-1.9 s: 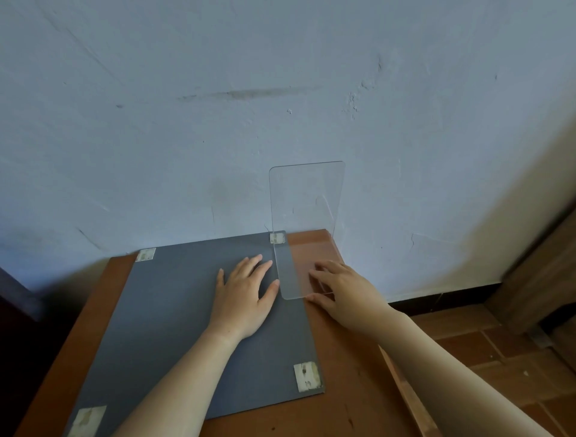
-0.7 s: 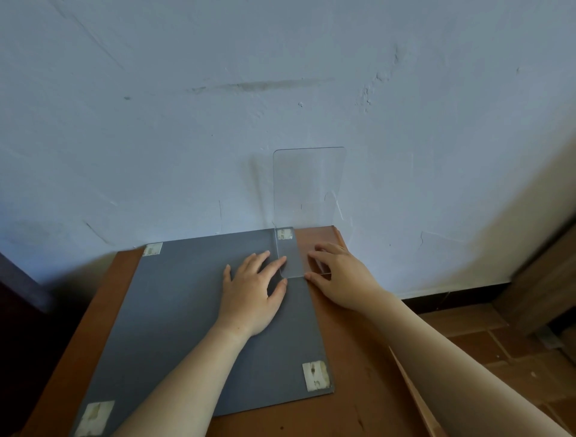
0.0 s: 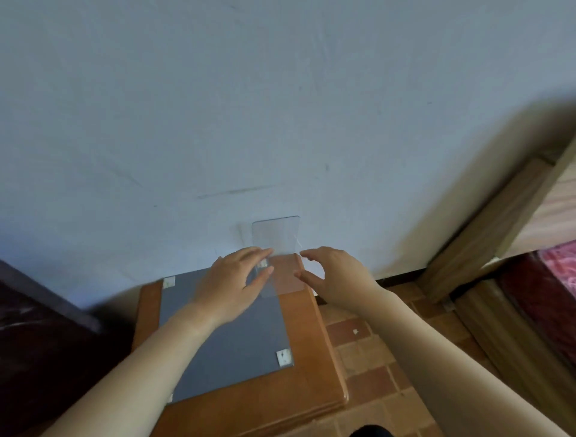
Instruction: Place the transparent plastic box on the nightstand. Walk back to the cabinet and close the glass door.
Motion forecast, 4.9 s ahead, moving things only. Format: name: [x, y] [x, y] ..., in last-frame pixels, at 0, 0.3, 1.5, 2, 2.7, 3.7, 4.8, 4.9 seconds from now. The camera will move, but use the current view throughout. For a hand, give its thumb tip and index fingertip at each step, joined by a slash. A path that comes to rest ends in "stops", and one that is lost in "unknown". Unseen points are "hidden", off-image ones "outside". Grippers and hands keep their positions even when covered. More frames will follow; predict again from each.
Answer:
left hand: [272, 265]/[273, 247] [333, 164]/[328, 143] unknown
right hand: [295, 268]/[299, 248] [358, 166]/[353, 139] unknown

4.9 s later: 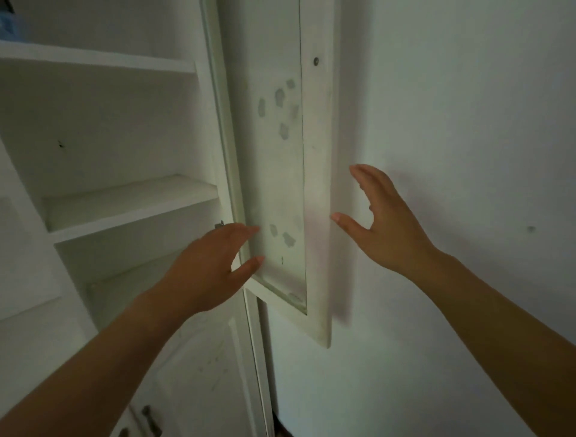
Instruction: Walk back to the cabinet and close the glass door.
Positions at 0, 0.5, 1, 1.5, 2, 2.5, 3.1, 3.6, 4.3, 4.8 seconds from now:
white-framed glass cabinet door: [275, 158] [275, 158] [272, 116] [274, 85] [272, 77] [249, 71] [195, 55] [139, 64] [104, 74] [102, 75]
left hand: [265, 256]/[261, 221] [285, 157]/[279, 127] [309, 50]/[282, 20] [342, 49]/outside [338, 49]/outside [292, 38]/outside [164, 34]/outside [42, 61]/outside [3, 115]/outside outside
right hand: [333, 211]/[351, 164] [329, 148]/[357, 104] [324, 139]/[338, 92] [320, 154]/[335, 102] [316, 156]/[334, 98] [273, 164]/[294, 102] [167, 176]/[186, 103] [46, 189]/[70, 122] outside/[25, 129] [26, 187]/[27, 118]

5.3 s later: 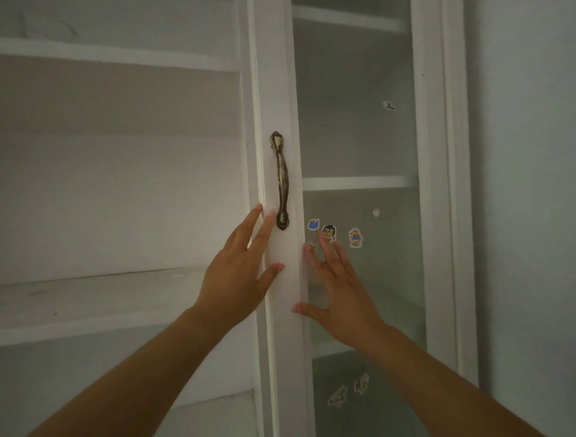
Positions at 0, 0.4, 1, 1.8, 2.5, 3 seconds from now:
left hand: [286, 263]/[270, 208] [297, 295]/[291, 235] [299, 315]/[296, 249] [304, 321]/[298, 250] [301, 322]/[292, 253] [304, 308]/[303, 249]
right hand: [291, 306]/[308, 241] [320, 310]/[319, 245] [332, 317]/[334, 249] [328, 330]/[331, 259] [327, 329]/[331, 258] [325, 323]/[326, 257]

